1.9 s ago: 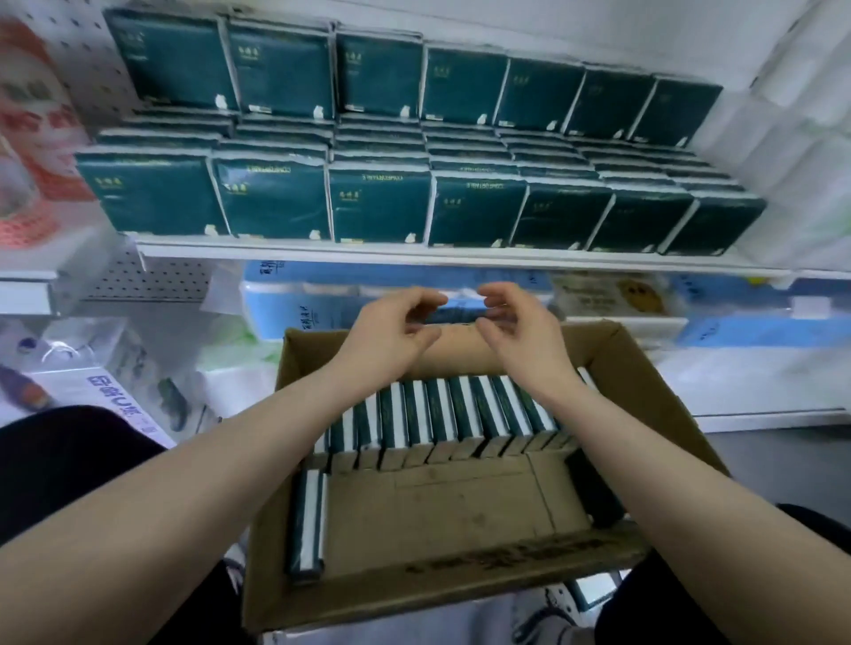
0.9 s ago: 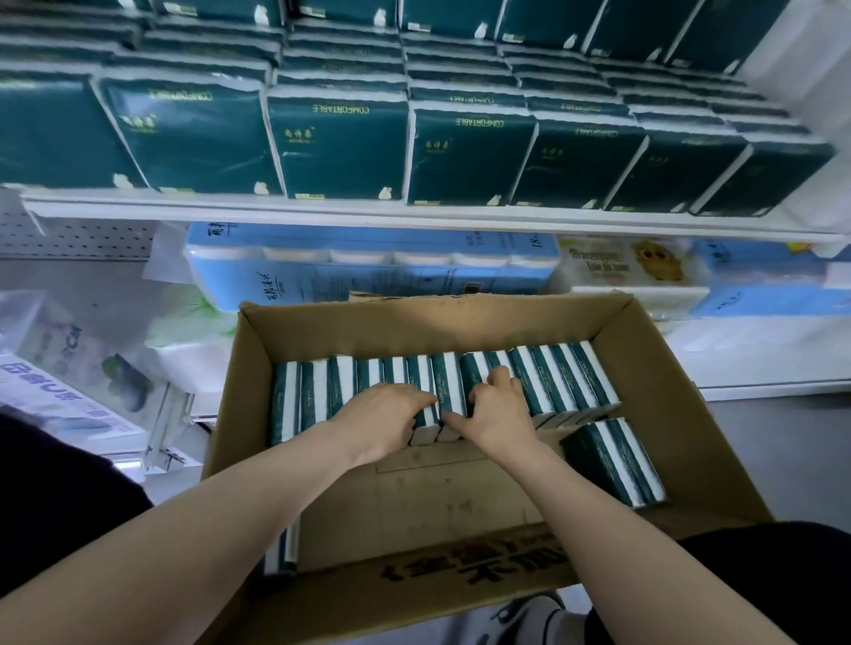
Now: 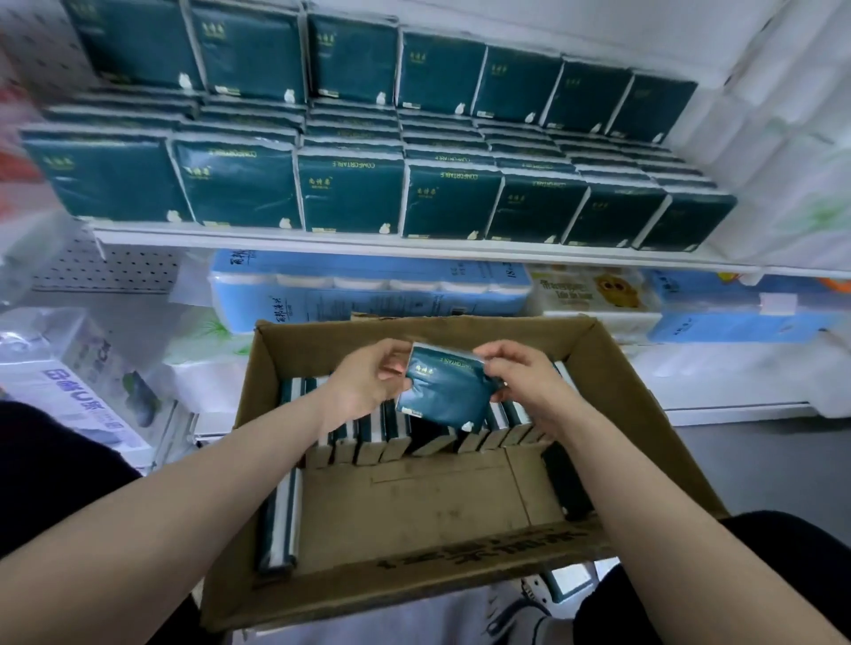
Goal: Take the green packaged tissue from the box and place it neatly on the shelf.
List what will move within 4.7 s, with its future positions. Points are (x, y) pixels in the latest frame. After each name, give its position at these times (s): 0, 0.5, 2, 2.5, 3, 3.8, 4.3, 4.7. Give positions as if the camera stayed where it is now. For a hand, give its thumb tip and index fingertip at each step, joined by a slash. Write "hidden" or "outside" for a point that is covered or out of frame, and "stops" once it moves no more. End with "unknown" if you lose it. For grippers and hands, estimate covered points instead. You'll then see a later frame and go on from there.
green tissue pack: (447, 387) (400, 296) (352, 64) (354, 72) stops
green tissue pack: (395, 428) (395, 428) (395, 428) (395, 428) (395, 428) (395, 428) (400, 413) (420, 407)
left hand: (408, 387)/(413, 352) (357, 286)/(352, 258) (330, 84)/(306, 42) (355, 73)/(348, 33) (410, 217)/(416, 179) (382, 410)/(399, 384) (371, 417)/(388, 391) (391, 400)/(389, 355)
right hand: (487, 371)/(472, 363) (450, 291)/(449, 256) (408, 79)/(382, 40) (432, 89)/(412, 31) (457, 216)/(449, 172) (409, 415)/(409, 392) (390, 431)/(410, 407) (435, 395)/(441, 375)

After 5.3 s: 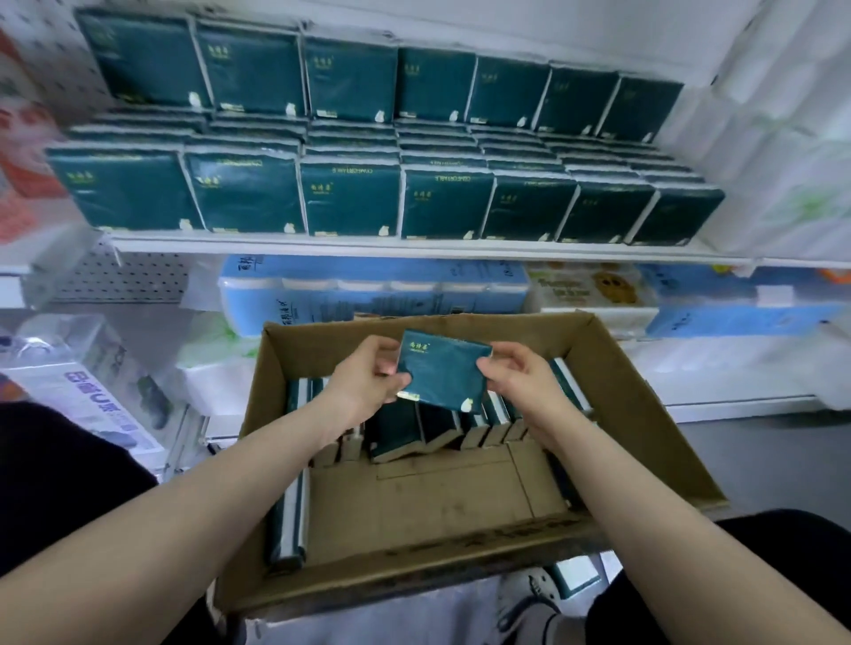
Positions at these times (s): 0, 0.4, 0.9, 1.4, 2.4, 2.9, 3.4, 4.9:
green tissue pack: (443, 371) (473, 249) (467, 98) (434, 90) stops
green tissue pack: (439, 427) (439, 427) (439, 427) (439, 427) (439, 427) (439, 427) (439, 427) (431, 388)
left hand: (407, 376)/(401, 347) (436, 251)/(421, 219) (425, 101)/(417, 65) (417, 107)/(399, 74) (446, 130)/(451, 98) (428, 332)/(436, 307) (425, 405)/(434, 382) (406, 381)/(408, 341)
right hand: (477, 362)/(486, 349) (518, 241)/(524, 223) (509, 82)/(526, 55) (470, 85)/(472, 60) (503, 149)/(506, 101) (462, 333)/(458, 304) (447, 403)/(450, 384) (460, 386)/(446, 369)

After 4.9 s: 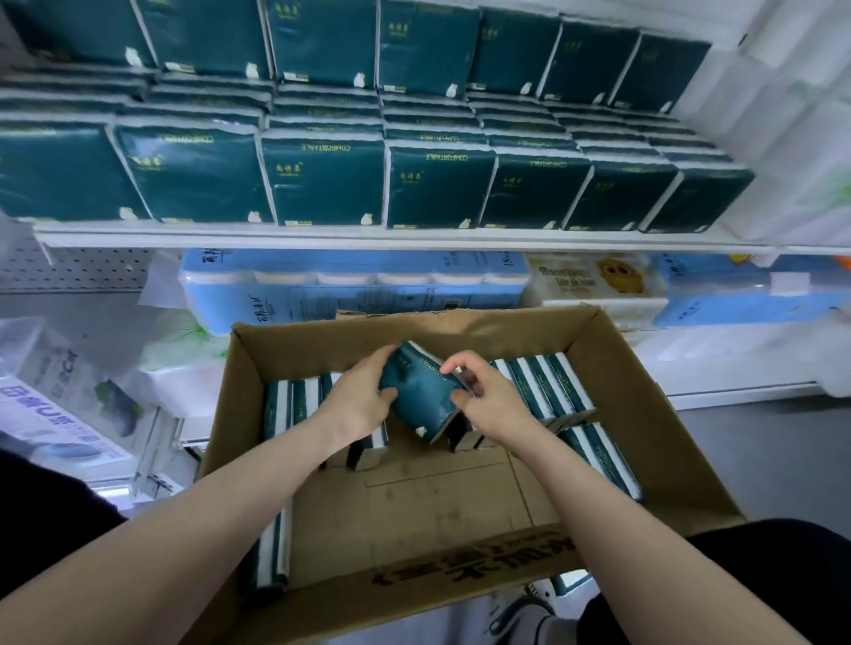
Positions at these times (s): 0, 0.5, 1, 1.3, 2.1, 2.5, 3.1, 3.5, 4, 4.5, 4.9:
green tissue pack: (423, 391) (449, 366) (508, 185) (538, 76) (514, 65) (523, 57) (513, 61) stops
green tissue pack: (371, 443) (371, 443) (371, 443) (371, 443) (371, 443) (371, 443) (371, 443) (371, 443) (404, 415) (402, 426) (406, 416)
left hand: (395, 387)/(397, 341) (407, 373)/(406, 336) (466, 175)/(447, 137) (497, 66)/(489, 19) (507, 89)/(490, 45) (511, 76)/(484, 31) (513, 119)/(519, 62) (420, 339)/(423, 292) (408, 440)/(399, 399) (398, 462)/(381, 422) (407, 454)/(381, 405)
right hand: (455, 391)/(439, 374) (492, 359)/(497, 327) (576, 161)/(569, 138) (584, 58)/(596, 16) (546, 63)/(547, 26) (563, 73)/(575, 4) (554, 145)/(560, 91) (463, 334)/(458, 301) (414, 424)/(420, 397) (414, 436)/(420, 426) (423, 419)/(428, 399)

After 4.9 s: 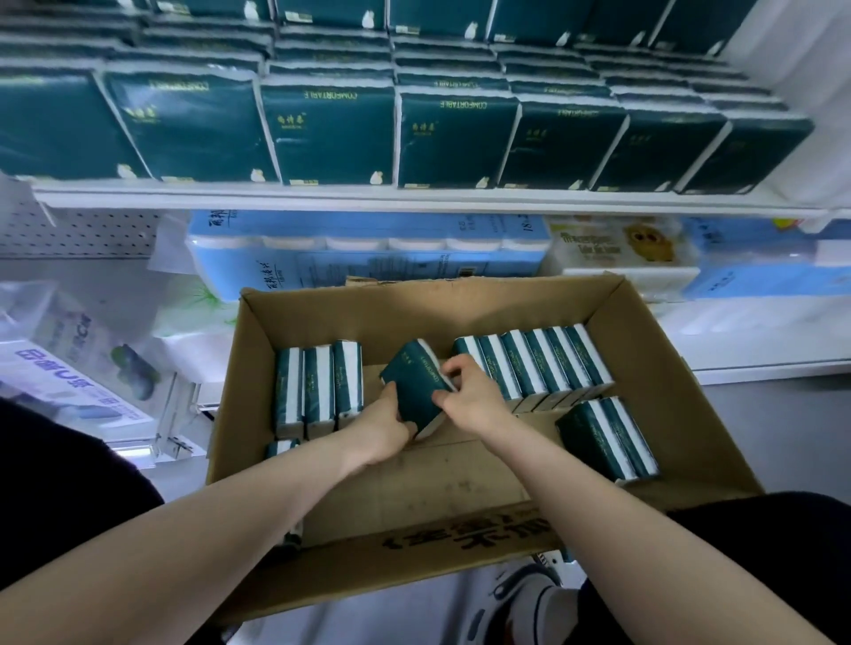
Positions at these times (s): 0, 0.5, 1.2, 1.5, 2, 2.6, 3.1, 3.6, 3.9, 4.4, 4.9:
green tissue pack: (418, 386) (480, 351) (646, 34) (656, 19) (628, 19) (651, 9) (631, 15) stops
green tissue pack: (469, 350) (469, 350) (469, 350) (469, 350) (469, 350) (469, 350) (469, 350) (469, 350) (470, 377) (465, 375) (485, 359)
left hand: (418, 424)/(393, 374) (447, 362)/(450, 328) (622, 11)/outside (634, 16)/outside (638, 30)/outside (656, 5)/outside (606, 95)/(628, 49) (472, 351)/(484, 333) (452, 392)/(454, 369) (452, 405)/(458, 376) (444, 366)/(449, 339)
right hand: (435, 389)/(440, 369) (525, 354)/(511, 329) outside outside outside outside (664, 123)/(677, 73) (502, 341)/(505, 321) (484, 380)/(494, 362) (474, 395)/(494, 375) (522, 351)/(516, 332)

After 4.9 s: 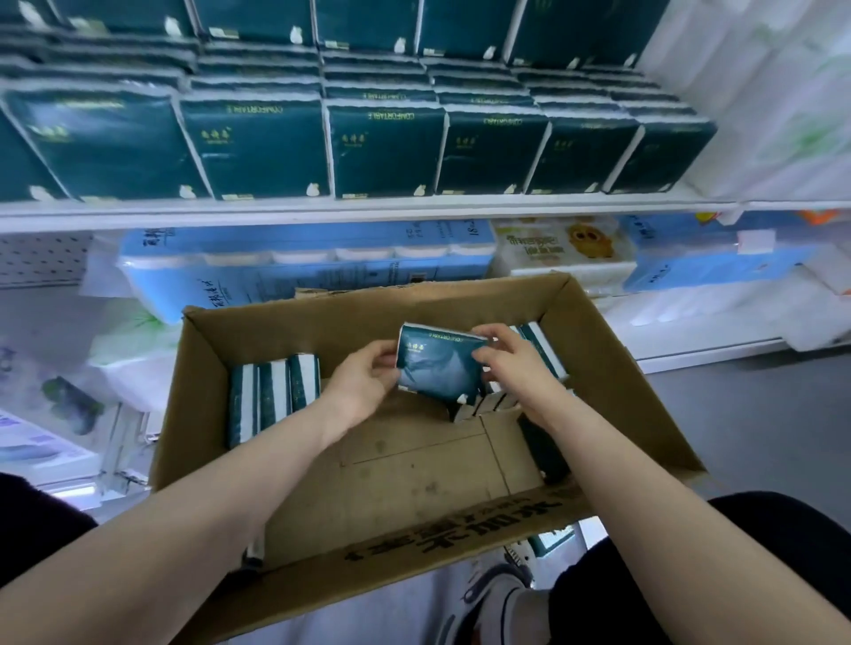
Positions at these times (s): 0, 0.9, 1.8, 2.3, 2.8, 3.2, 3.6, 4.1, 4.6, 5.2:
green tissue pack: (441, 363) (620, 124) (639, 40) (637, 32) stops
green tissue pack: (464, 408) (464, 408) (464, 408) (464, 408) (464, 408) (464, 408) (464, 408) (452, 376) (446, 372) (428, 289)
left hand: (397, 373)/(402, 345) (582, 114)/(582, 75) (633, 65)/(623, 17) (636, 55)/(630, 21) (631, 66)/(649, 23) (501, 248)/(522, 220) (437, 369)/(441, 349) (432, 404)/(439, 382) (420, 374)/(408, 336) (390, 280)/(371, 254)
right hand: (473, 352)/(467, 334) (695, 96)/(702, 57) (666, 25)/outside (670, 42)/outside (686, 86)/(689, 25) (557, 254)/(559, 214) (472, 369)/(475, 353) (450, 393)/(475, 374) (466, 370)/(469, 353) (474, 271)/(473, 255)

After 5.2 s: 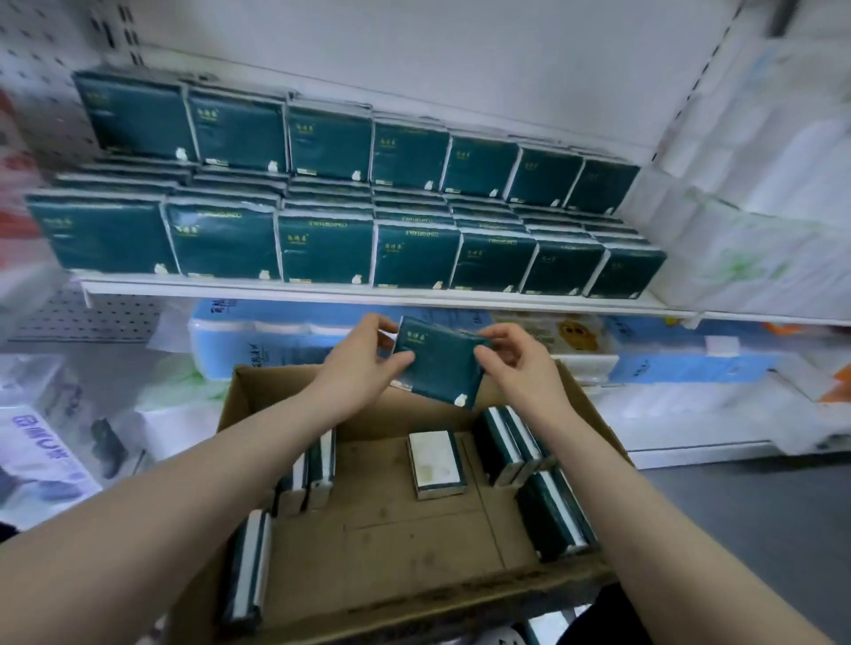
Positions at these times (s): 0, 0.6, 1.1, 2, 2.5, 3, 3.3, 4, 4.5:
green tissue pack: (440, 362) (284, 166) (161, 119) (150, 130) (138, 139) (138, 139) (138, 139) hidden hidden
left hand: (413, 350)/(400, 329) (213, 163)/(199, 128) (85, 126)/(65, 78) (102, 134)/(51, 82) (207, 148)/(213, 101) (396, 382)/(410, 360) (397, 432)/(403, 418) (406, 487)/(409, 470) (408, 458)/(411, 431)
right hand: (479, 348)/(478, 336) (310, 155)/(304, 125) (176, 90)/(165, 64) (187, 114)/(187, 61) (305, 140)/(312, 102) (442, 375)/(438, 349) (448, 430)/(449, 411) (427, 487)/(429, 454) (429, 459)/(440, 437)

